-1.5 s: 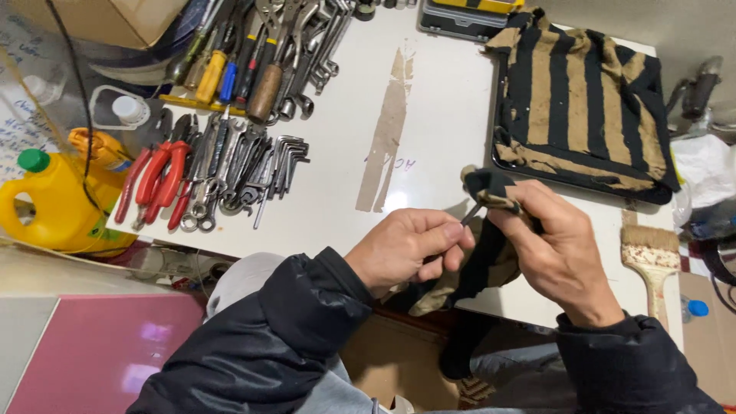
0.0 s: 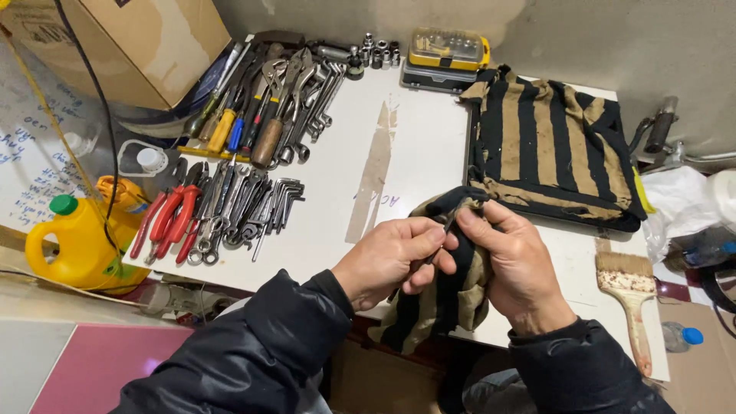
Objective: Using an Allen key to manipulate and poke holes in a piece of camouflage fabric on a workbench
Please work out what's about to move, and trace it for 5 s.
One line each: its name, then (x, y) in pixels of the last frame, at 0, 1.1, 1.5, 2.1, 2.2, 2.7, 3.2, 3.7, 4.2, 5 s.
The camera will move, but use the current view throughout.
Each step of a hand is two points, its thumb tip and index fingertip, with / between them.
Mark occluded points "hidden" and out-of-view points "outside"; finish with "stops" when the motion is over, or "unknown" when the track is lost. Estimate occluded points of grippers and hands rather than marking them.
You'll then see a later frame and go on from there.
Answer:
dark metal Allen key: (446, 229) (444, 237) (449, 225) (449, 218) (445, 219) (448, 217) (441, 219) (425, 215) (433, 233) (432, 221)
black and tan striped rag: (443, 276) (444, 275) (444, 274) (443, 275) (439, 275) (436, 274) (445, 248) (444, 256) stops
left hand: (444, 227)/(453, 243) (442, 249)/(454, 259) (451, 237)/(453, 254) (442, 242)/(439, 244) (438, 241)/(435, 244) (439, 243)/(439, 249) (433, 241)/(437, 252) (424, 234)/(427, 246) (431, 242)/(437, 247) (432, 234)/(443, 226)
right hand: (464, 212)/(458, 204) (455, 216)/(453, 214) (461, 208)/(456, 209) (460, 202)/(463, 217) (450, 208)/(463, 230) (448, 214)/(464, 239) (466, 217)/(463, 198) (488, 197)/(483, 193) (474, 207)/(469, 204) (475, 207)/(471, 195)

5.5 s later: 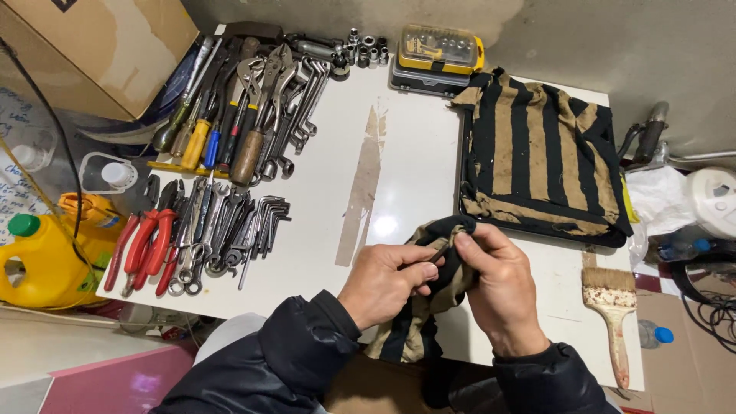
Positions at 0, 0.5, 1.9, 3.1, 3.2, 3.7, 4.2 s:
dark metal Allen key: (438, 254) (440, 256) (445, 251) (443, 259) (441, 252) (446, 235) (444, 257)
black and tan striped rag: (434, 287) (431, 293) (441, 286) (442, 284) (444, 285) (432, 297) (420, 308)
left hand: (435, 269)/(446, 254) (436, 269)/(447, 255) (436, 265)/(444, 249) (437, 271)/(442, 253) (436, 264)/(438, 243) (440, 266)/(436, 228) (431, 253)/(439, 251)
right hand: (459, 239)/(457, 231) (455, 242)/(452, 233) (485, 232)/(479, 226) (493, 226)/(486, 228) (490, 228)/(482, 230) (443, 256)/(437, 257) (442, 271)/(446, 284)

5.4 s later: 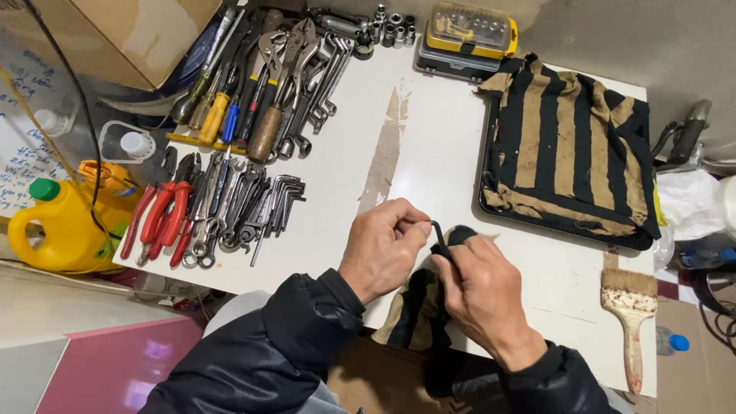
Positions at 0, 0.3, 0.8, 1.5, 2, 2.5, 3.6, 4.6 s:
dark metal Allen key: (440, 239) (440, 241) (440, 237) (441, 244) (456, 255) (443, 231) hidden (458, 253)
black and tan striped rag: (423, 299) (426, 293) (428, 296) (427, 296) (443, 290) (449, 283) (448, 265) (457, 270)
left hand: (424, 226)/(428, 231) (435, 246)/(433, 244) (416, 224)/(421, 220) (424, 231)/(429, 230) (450, 254)/(461, 276) (439, 251)/(442, 271) (454, 253)/(450, 272) (454, 254)/(452, 265)
right hand: (435, 256)/(448, 266) (442, 242)/(451, 240) (446, 255)/(452, 259) (441, 265)/(443, 265) (467, 249)/(464, 241) (457, 259)/(484, 213) (468, 239)/(476, 242) (488, 215)/(505, 193)

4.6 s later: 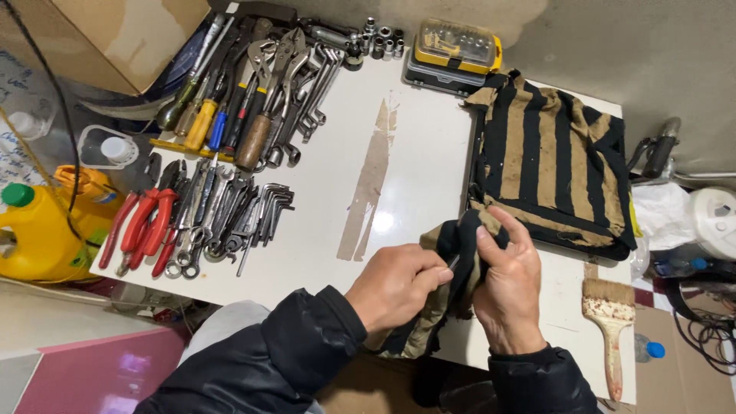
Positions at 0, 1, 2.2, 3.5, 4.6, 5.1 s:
dark metal Allen key: (451, 266) hidden (456, 248) hidden (457, 249) (458, 248)
black and tan striped rag: (449, 282) (440, 278) (476, 259) (460, 261) (470, 248) (468, 250)
left hand: (447, 267)/(445, 277) (441, 264)/(442, 266) (441, 247)/(443, 268) (451, 258)/(450, 273) (447, 251)/(460, 274) (450, 252)/(459, 276)
right hand: (479, 227)/(495, 206) (460, 242)/(479, 221) (518, 228)/(498, 217) (472, 233)/(490, 220) (495, 225)/(509, 220) (499, 223)/(510, 221)

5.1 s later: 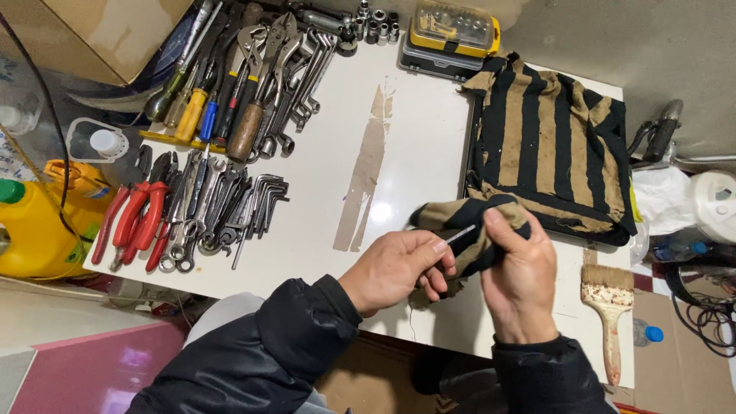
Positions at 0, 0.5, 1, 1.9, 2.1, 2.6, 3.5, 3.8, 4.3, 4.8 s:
dark metal Allen key: (453, 238) (456, 242) (456, 242) (460, 245) (459, 244) (448, 227) (451, 242) (454, 250) (455, 263) (453, 275)
black and tan striped rag: (463, 239) (467, 243) (471, 253) (477, 250) (478, 250) (471, 239) (457, 246) (458, 279) (455, 283) (456, 296)
left hand: (445, 242)/(454, 266) (443, 253)/(438, 266) (438, 243)/(440, 271) (438, 255)/(439, 263) (438, 244)/(446, 270) (430, 231)/(445, 250) (437, 245)/(446, 263) (443, 255)/(440, 254) (442, 265)/(425, 286) (443, 274)/(440, 294)
right hand: (495, 211)/(506, 209) (493, 213)/(503, 213) (496, 214)/(499, 206) (515, 217)/(511, 204) (514, 216)/(510, 202) (511, 214)/(493, 196) (498, 218)/(485, 200) (487, 219)/(463, 230) (484, 228)/(461, 216) (484, 244)/(460, 227)

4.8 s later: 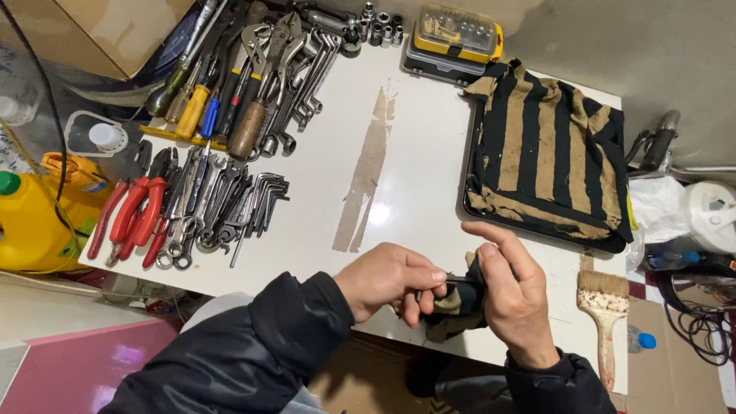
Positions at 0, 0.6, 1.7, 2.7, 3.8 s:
dark metal Allen key: (454, 278) (451, 278) (441, 221) (456, 240) (471, 236)
black and tan striped rag: (458, 299) (455, 300) (424, 249) (474, 231) (447, 252)
left hand: (445, 277)/(441, 297) (445, 274)/(440, 293) (428, 237)/(439, 251) (438, 256)/(447, 269) (440, 254)/(452, 256)
right hand: (486, 249)/(463, 231) (483, 250)/(463, 235) (450, 267)/(455, 263) (515, 215)/(517, 200) (465, 248)/(449, 230)

